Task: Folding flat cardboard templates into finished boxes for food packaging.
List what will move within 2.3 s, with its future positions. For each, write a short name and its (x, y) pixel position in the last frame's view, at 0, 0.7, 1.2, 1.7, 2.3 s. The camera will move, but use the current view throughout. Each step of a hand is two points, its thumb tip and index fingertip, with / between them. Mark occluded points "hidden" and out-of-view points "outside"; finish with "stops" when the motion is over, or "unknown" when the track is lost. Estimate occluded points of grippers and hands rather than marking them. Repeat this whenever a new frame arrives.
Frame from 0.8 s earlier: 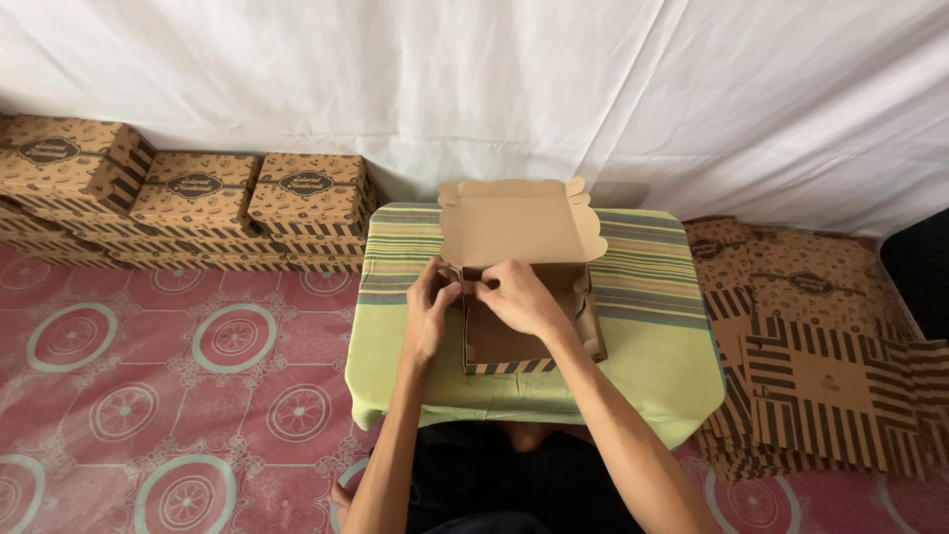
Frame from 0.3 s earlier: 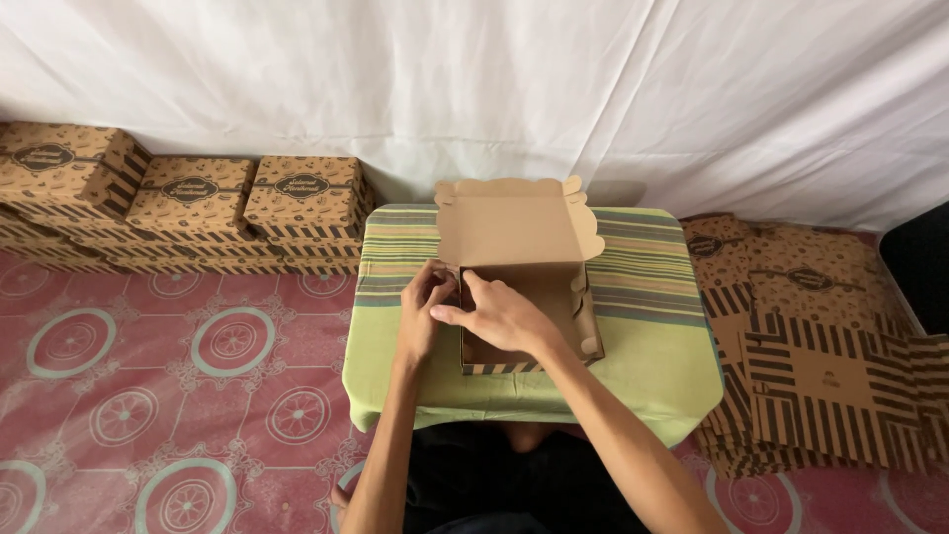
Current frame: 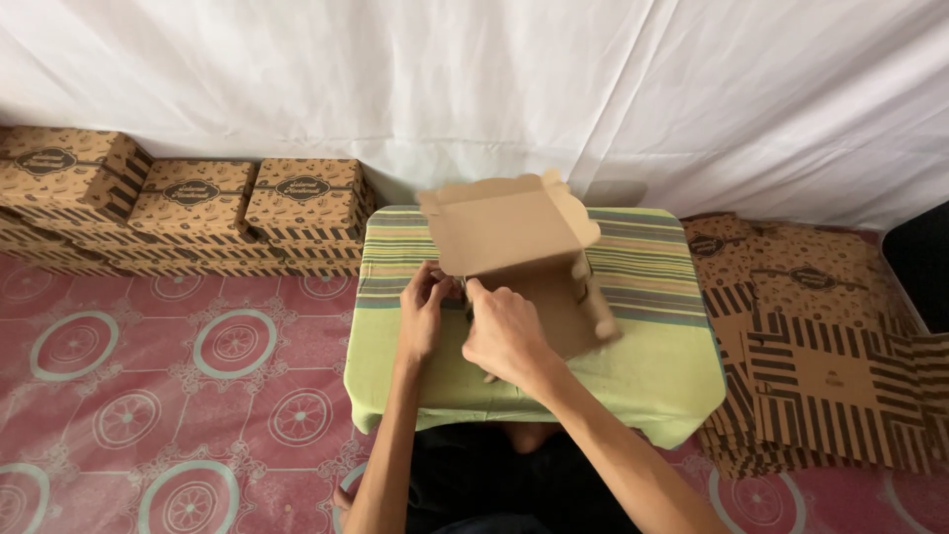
open striped brown cardboard box: (522, 273) (513, 285) (533, 258) (529, 261) (527, 268)
left hand: (448, 279)/(457, 280) (422, 272)/(396, 244) (451, 269)/(454, 265) (457, 303)/(458, 271) (473, 314)/(468, 264)
right hand: (482, 333)/(473, 310) (576, 314)/(579, 320) (597, 225)/(596, 235) (598, 236)/(580, 237) (585, 327)/(589, 293)

